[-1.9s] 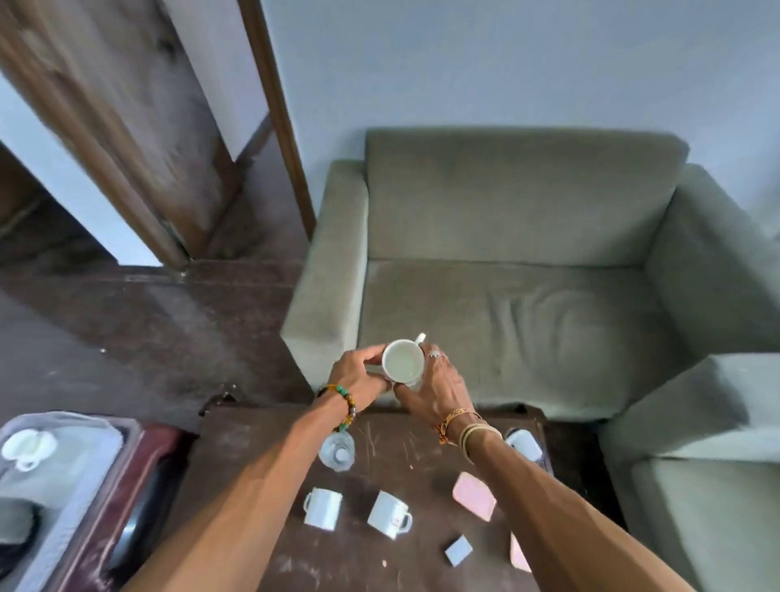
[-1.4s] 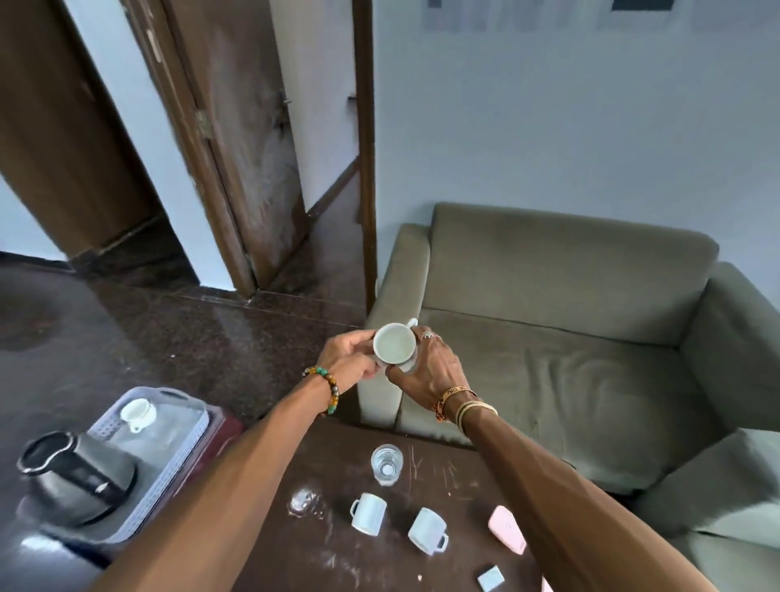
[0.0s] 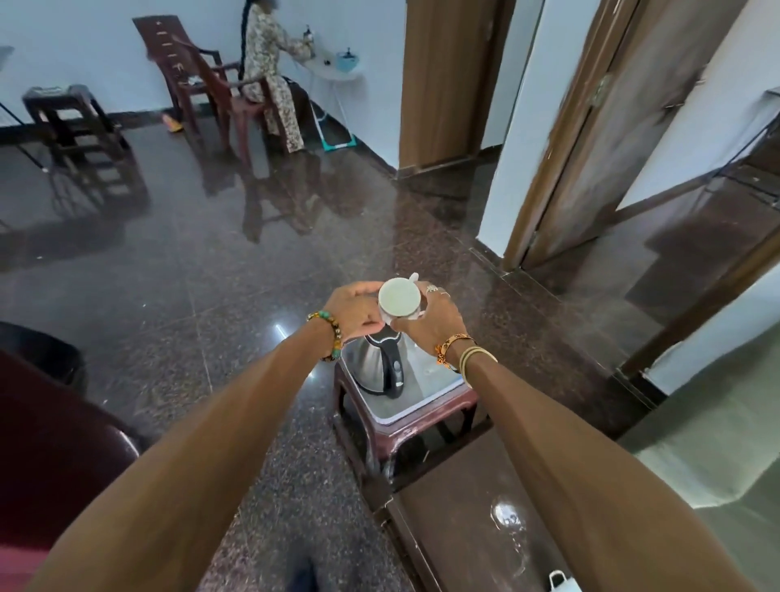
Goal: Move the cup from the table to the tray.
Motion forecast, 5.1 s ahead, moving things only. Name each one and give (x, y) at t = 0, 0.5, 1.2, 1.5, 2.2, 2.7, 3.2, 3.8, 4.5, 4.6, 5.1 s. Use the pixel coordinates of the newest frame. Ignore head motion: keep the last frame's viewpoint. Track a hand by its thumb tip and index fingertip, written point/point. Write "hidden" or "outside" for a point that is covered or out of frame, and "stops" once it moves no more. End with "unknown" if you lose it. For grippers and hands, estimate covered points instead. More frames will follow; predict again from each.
white cup: (400, 299) (400, 287) (443, 323) (447, 326) (436, 352) stops
left hand: (379, 323)/(384, 296) (378, 288)/(388, 274) (430, 314)/(433, 315) (437, 312)/(440, 315) (428, 334)/(427, 338) (429, 337)/(427, 340) (448, 306)/(449, 306) (498, 267)/(508, 250) (622, 463)/(653, 442) (645, 519)/(678, 498) outside
right hand: (389, 321)/(408, 291) (386, 299)/(404, 280) (430, 325)/(449, 313) (437, 327)/(452, 314) (436, 350)/(444, 339) (435, 357)/(448, 344) (462, 328)/(479, 312) (505, 293)/(549, 281) (652, 516)/(755, 560) outside outside

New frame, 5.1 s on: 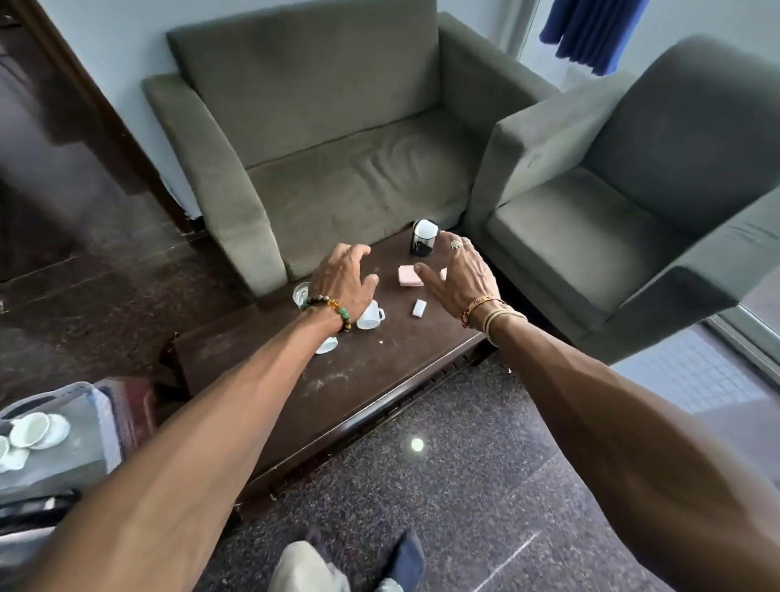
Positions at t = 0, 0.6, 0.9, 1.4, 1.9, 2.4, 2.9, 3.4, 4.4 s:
white cup: (369, 316) (369, 316) (369, 316) (369, 316) (369, 315) (367, 297) (296, 207) (144, 285) outside
left hand: (374, 274)/(367, 250) (398, 276)/(390, 262) (388, 268)/(380, 257) (372, 305)/(362, 298) (364, 303)/(356, 314) (369, 293)/(357, 295) (311, 214)/(283, 198) (172, 304)/(115, 278) outside
right hand: (418, 265)/(442, 238) (430, 271)/(450, 252) (415, 263)/(434, 249) (382, 301)/(391, 298) (372, 305)/(377, 309) (372, 278)/(372, 284) (299, 182)/(297, 190) (142, 254)/(133, 257) outside

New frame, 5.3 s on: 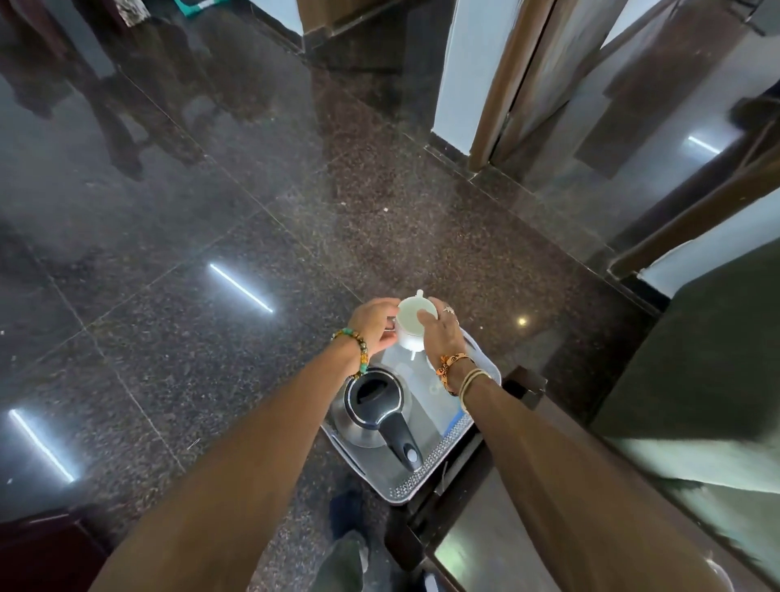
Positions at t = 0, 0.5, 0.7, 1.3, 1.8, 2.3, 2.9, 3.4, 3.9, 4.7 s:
white cup: (414, 321) (391, 339) (389, 345) (389, 351) stops
left hand: (396, 314)/(404, 307) (378, 321)/(385, 325) (378, 326)/(382, 331) (379, 336)/(377, 343) (421, 327)/(418, 332) (697, 420)/(672, 426) outside outside unknown
right hand: (420, 315)/(423, 303) (395, 327)/(399, 321) (390, 330)/(394, 329) (397, 342)/(400, 346) (451, 330)/(450, 340) (699, 474)/(757, 451) outside unknown

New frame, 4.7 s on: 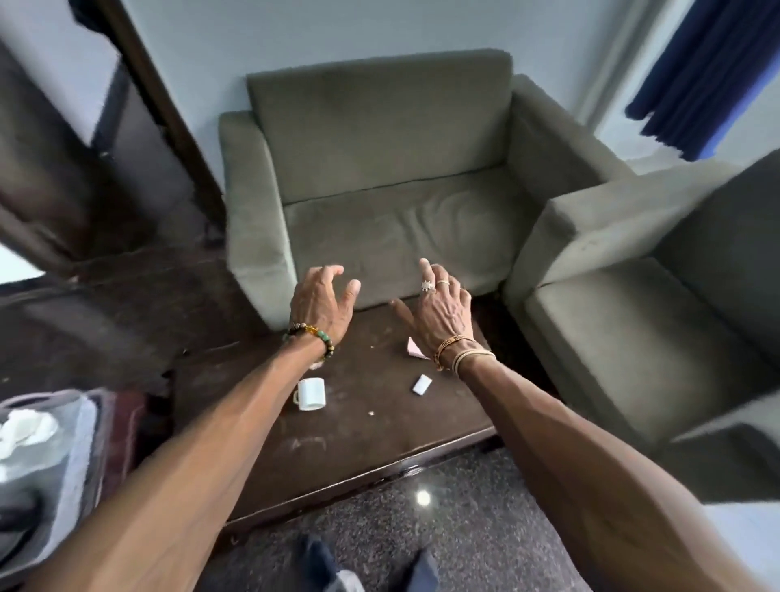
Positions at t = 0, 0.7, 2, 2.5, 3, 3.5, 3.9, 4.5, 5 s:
white cup: (311, 393) (311, 393) (313, 399) (289, 401) (139, 383) outside outside outside outside
left hand: (354, 284)/(340, 274) (213, 308)/(203, 305) (295, 401)/(284, 398) (272, 411)/(273, 392) (112, 405)/(114, 380) outside outside outside outside
right hand: (394, 298)/(428, 259) (253, 312)/(282, 277) (299, 389)/(316, 385) (278, 405)/(289, 386) (128, 406)/(128, 366) outside outside outside outside

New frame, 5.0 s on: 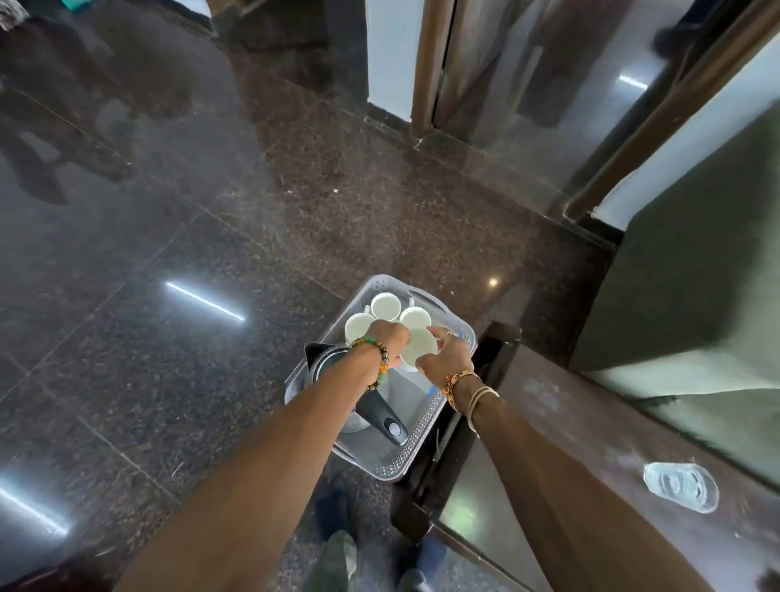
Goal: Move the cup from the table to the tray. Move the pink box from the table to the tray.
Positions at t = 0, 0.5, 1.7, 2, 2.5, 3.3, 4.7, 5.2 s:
white cup: (418, 348) (407, 354) (399, 358) stops
left hand: (404, 339)/(400, 332) (396, 334)/(392, 332) (426, 313)/(428, 313) (547, 368)/(544, 360) outside outside outside outside
right hand: (420, 361)/(423, 332) (407, 361)/(411, 338) (460, 358)/(469, 336) (582, 428)/(597, 400) outside outside outside outside

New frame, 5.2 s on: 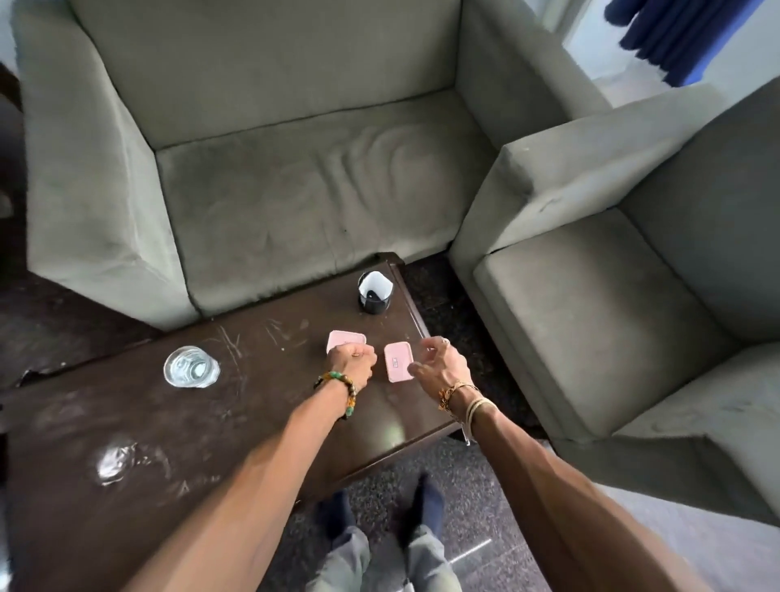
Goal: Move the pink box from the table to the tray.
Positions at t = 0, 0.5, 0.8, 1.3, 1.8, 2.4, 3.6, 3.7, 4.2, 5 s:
pink box: (399, 361) (399, 361) (398, 362) (389, 353) (264, 259) outside outside outside outside outside
left hand: (370, 357)/(374, 355) (385, 365)/(378, 360) (386, 370)/(391, 365) (376, 363)/(374, 353) (245, 281)/(235, 268) outside unknown
right hand: (412, 368)/(418, 348) (411, 361)/(409, 360) (412, 359)/(411, 358) (402, 345)/(399, 345) (290, 246)/(275, 243) outside outside outside outside outside

